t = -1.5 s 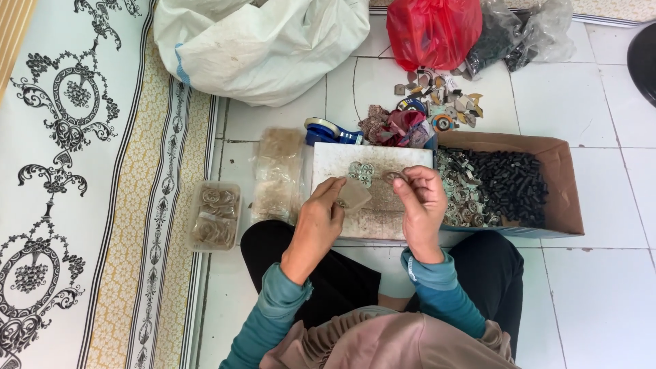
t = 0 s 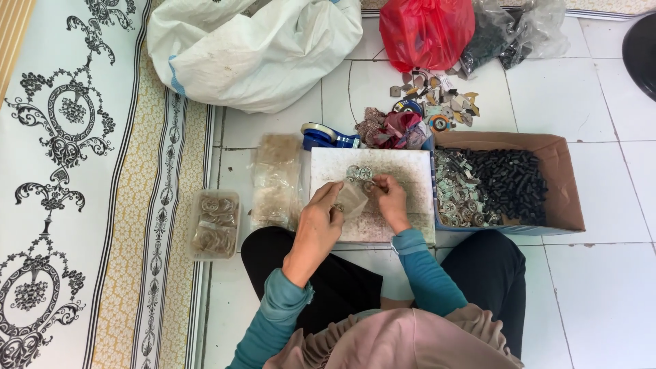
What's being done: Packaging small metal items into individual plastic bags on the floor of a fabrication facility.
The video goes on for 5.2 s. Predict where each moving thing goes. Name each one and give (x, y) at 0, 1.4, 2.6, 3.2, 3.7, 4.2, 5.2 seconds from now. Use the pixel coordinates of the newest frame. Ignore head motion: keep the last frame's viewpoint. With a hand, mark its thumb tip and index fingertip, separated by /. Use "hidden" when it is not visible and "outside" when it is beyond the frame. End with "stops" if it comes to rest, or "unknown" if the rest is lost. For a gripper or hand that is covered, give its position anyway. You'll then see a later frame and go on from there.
small translucent plastic bag: (352, 200) (355, 195) (341, 182) (340, 194) (349, 195) (354, 193) (361, 192)
thin metal ring: (370, 186) hidden (340, 187) hidden hidden hidden hidden
left hand: (333, 210)/(342, 181) (340, 209)/(346, 175) (329, 196)/(330, 166) (327, 201)/(326, 176) (335, 201)/(338, 171) (339, 205)/(341, 175) (345, 207)/(350, 170)
right hand: (370, 187)/(372, 180) (365, 175)/(366, 164) (352, 181)/(356, 167) (360, 193)/(351, 180) (358, 190)/(354, 178) (372, 200)/(369, 190) (367, 183)/(369, 167)

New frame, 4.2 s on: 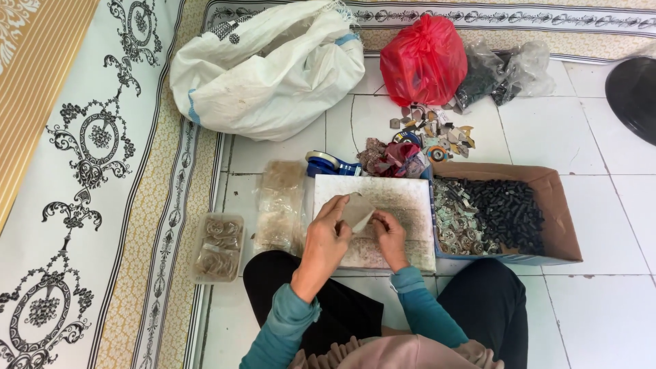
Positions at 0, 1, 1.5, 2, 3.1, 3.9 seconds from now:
left hand: (343, 223)/(346, 195) (349, 224)/(355, 190) (342, 226)/(349, 195) (345, 228)/(348, 198) (340, 224)/(343, 197) (312, 223)/(309, 213)
right hand: (374, 221)/(372, 211) (369, 205)/(372, 189) (364, 218)/(359, 200) (364, 214)/(369, 200) (349, 229)/(350, 218) (358, 192)/(365, 191)

